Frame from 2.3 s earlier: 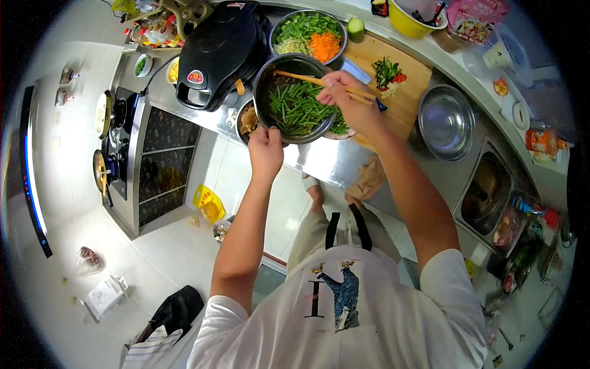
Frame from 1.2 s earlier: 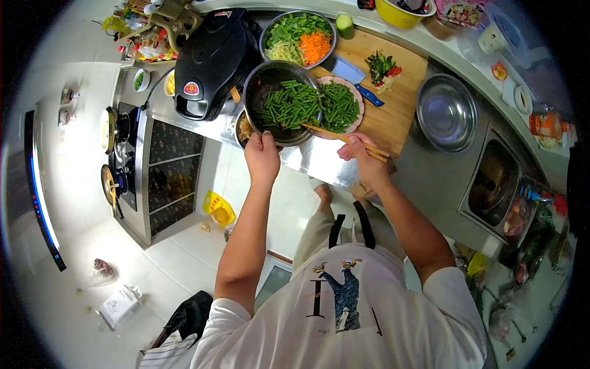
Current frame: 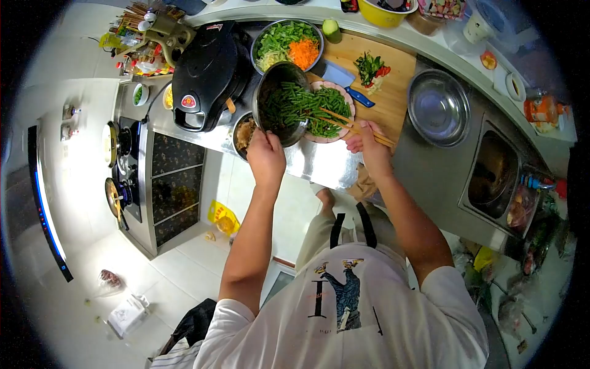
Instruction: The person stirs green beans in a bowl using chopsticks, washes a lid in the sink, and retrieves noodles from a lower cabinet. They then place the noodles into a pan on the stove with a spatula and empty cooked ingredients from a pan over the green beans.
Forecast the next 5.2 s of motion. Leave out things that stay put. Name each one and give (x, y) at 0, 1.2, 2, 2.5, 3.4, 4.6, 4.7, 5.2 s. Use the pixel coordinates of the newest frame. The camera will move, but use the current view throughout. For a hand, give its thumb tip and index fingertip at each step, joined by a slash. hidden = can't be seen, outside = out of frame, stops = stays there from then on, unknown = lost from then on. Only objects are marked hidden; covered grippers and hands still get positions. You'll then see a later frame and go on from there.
steel mixing bowl: (282, 103) (291, 96) (284, 90) (288, 91) (284, 89) (298, 88) (300, 89) (303, 82)
pair of wooden chopsticks: (356, 127) (337, 100) (355, 121) (338, 125) (316, 89) (341, 104) (341, 107) (331, 101)
seasoned green beans: (293, 103) (308, 106) (311, 108) (313, 109) (318, 118) stops
left hand: (271, 131)/(270, 134) (278, 124)/(274, 123) (270, 120)/(266, 121) (274, 123)/(270, 122) (264, 121)/(268, 123) (272, 117)/(268, 103) stops
right hand: (363, 121)/(355, 125) (337, 102)/(335, 98) (357, 121)/(354, 119) (338, 130)/(337, 126) (318, 90)/(314, 88) (342, 105)/(340, 102) (341, 109)/(339, 105) (328, 101)/(327, 99)

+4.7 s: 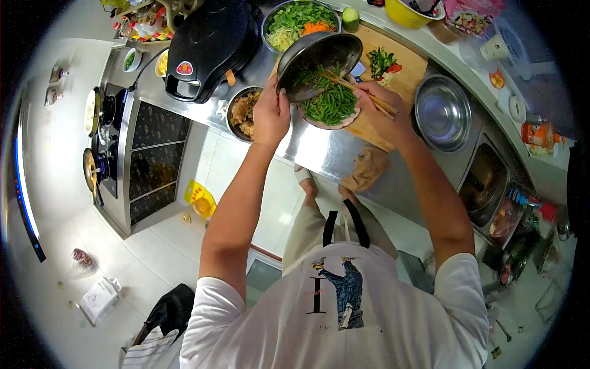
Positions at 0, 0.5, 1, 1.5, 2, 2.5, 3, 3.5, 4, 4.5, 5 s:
steel mixing bowl: (318, 67) (322, 61) (322, 62) (322, 60) (325, 59) (315, 56) (314, 55) (317, 57) (315, 55) (324, 58) (316, 57)
pair of wooden chopsticks: (360, 93) (351, 85) (348, 92) (359, 96) (357, 105) (394, 85) (373, 71) (372, 54) (372, 82) (372, 99) (389, 67)
left hand: (284, 91)/(279, 75) (284, 88)/(279, 71) (284, 89)/(280, 78) (284, 88)/(282, 81) (287, 86)/(285, 78) (279, 83)/(279, 78) (276, 83)/(276, 86) (280, 81)/(280, 83) (276, 80)/(274, 84) (283, 84)/(280, 72) (277, 85)/(277, 82)
right hand: (360, 95)/(358, 91) (349, 84)/(346, 82) (345, 95)/(343, 93) (354, 100)/(354, 95) (354, 107)/(355, 104) (396, 78)/(388, 79) (390, 73)/(381, 76) (389, 52)/(375, 53) (373, 80)/(369, 79) (372, 98)/(369, 92) (393, 69)/(386, 71)

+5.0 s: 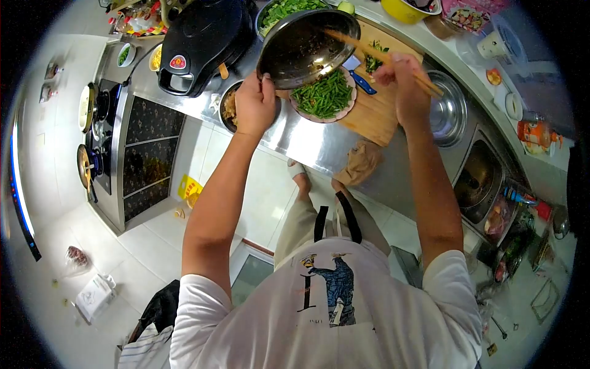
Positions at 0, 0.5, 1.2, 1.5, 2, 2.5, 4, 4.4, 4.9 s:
steel mixing bowl: (309, 49) (300, 44) (315, 50) (313, 49) (321, 55) (322, 60) (316, 52) (315, 51) (307, 50)
pair of wooden chopsticks: (383, 59) (366, 71) (361, 76) (358, 82) (352, 76) (363, 85) (366, 102) (362, 95) (371, 88)
left hand: (269, 77)/(269, 74) (261, 73)/(261, 79) (272, 76)/(274, 67) (270, 79)/(270, 72) (275, 83)/(274, 71) (276, 88)/(272, 75) (274, 83)/(269, 69) (273, 82)/(268, 72) (266, 83)/(261, 72)
right hand: (387, 61)/(380, 63) (383, 66)/(374, 71) (389, 75)/(382, 80) (389, 83)/(384, 88) (383, 70)/(379, 77) (388, 81)/(382, 87) (368, 98)/(365, 100) (363, 90)/(358, 93) (375, 80)/(367, 83)

